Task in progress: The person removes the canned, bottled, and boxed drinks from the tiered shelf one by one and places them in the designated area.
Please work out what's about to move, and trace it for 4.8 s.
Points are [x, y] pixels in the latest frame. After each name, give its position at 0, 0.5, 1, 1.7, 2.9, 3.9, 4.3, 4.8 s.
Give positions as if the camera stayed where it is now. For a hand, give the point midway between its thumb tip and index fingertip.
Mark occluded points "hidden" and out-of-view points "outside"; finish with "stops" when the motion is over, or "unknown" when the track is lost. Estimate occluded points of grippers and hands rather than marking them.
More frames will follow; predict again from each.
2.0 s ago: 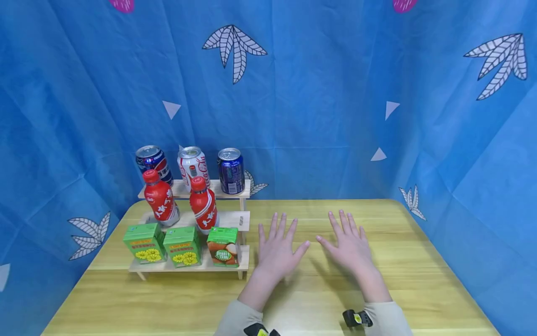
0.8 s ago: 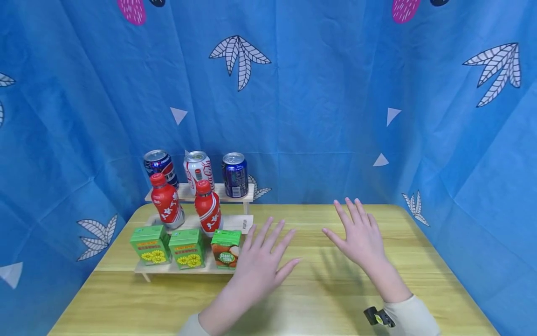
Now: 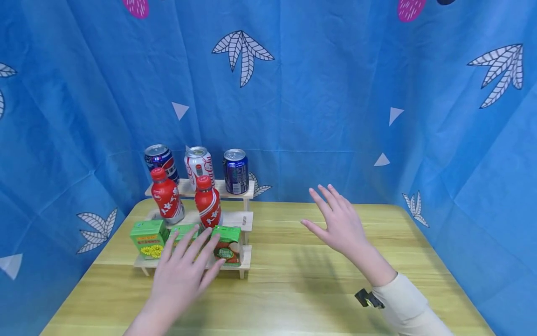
left hand: [225, 246] [167, 244] [137, 251] [147, 259] [155, 268] stops
right hand: [308, 205] [290, 193] [274, 181] [260, 165] [241, 157] [233, 161] [235, 162] [242, 166]

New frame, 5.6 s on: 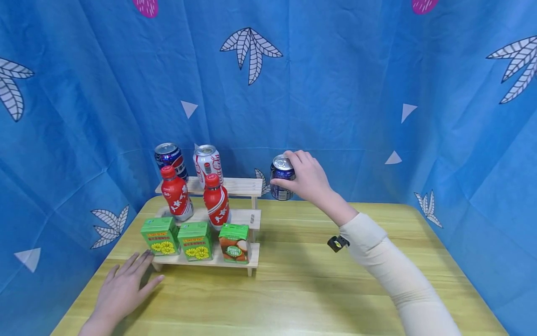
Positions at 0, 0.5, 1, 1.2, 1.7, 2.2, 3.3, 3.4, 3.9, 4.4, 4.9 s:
dark blue soda can: [282, 177] [302, 189] [323, 199] [331, 202] [345, 210] [355, 214] [361, 220] stops
right hand: [280, 169] [301, 180] [321, 190] [329, 192] [346, 198] [355, 203] [364, 209] [365, 209] [363, 205] [354, 197] [332, 190]

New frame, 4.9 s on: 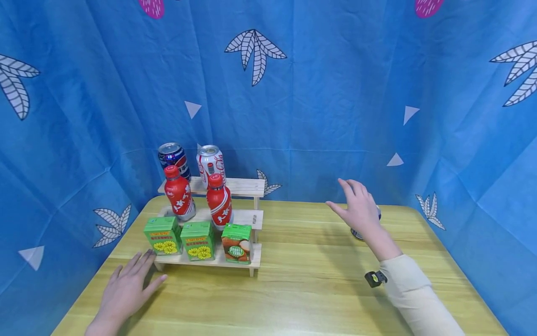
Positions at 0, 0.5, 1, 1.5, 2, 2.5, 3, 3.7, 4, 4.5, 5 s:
white Diet Coke can: [211, 166] [211, 166] [211, 166] [211, 166] [211, 166] [211, 166] [211, 166] [210, 166] [210, 166] [213, 167] [225, 165]
right hand: [335, 192] [314, 187] [292, 185] [271, 180] [252, 173] [235, 164] [221, 157] [212, 157] [211, 157] [214, 157] [225, 155]

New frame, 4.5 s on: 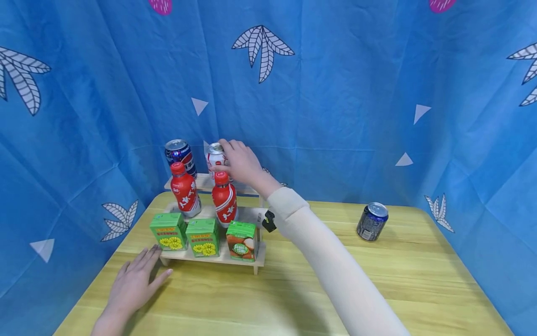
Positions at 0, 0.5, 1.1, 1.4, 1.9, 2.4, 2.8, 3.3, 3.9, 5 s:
white Diet Coke can: [219, 164] [231, 162] [248, 165] [257, 167] [275, 172] [293, 179] [305, 185] [321, 195] [329, 207] [334, 215]
right hand: [220, 155] [231, 153] [249, 156] [257, 157] [276, 162] [295, 169] [308, 175] [323, 186] [332, 197] [336, 205]

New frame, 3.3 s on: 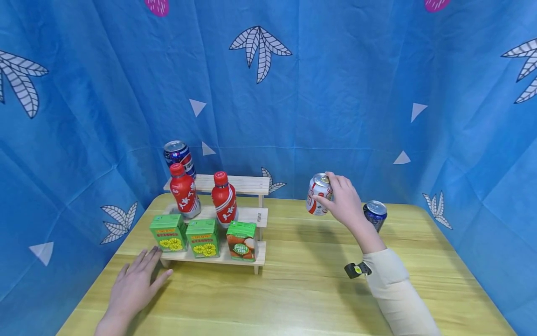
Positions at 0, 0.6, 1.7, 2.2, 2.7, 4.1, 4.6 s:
white Diet Coke can: [320, 194] [328, 206] [333, 213] stops
right hand: [321, 184] [331, 196] [334, 204] [336, 204] [337, 204] [291, 173] [263, 164]

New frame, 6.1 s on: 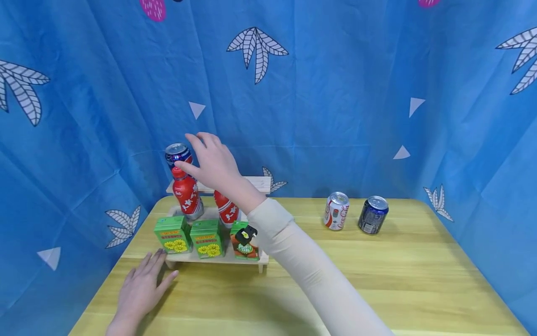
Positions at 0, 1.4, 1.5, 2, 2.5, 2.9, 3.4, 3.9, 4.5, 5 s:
blue Pepsi can: [180, 161] [179, 162] [179, 162] [179, 162] [180, 161] [182, 161] [186, 161] [193, 159] [205, 157] [221, 154]
right hand: [186, 150] [177, 151] [177, 151] [179, 153] [180, 152] [182, 153] [186, 152] [191, 148] [204, 145] [221, 144]

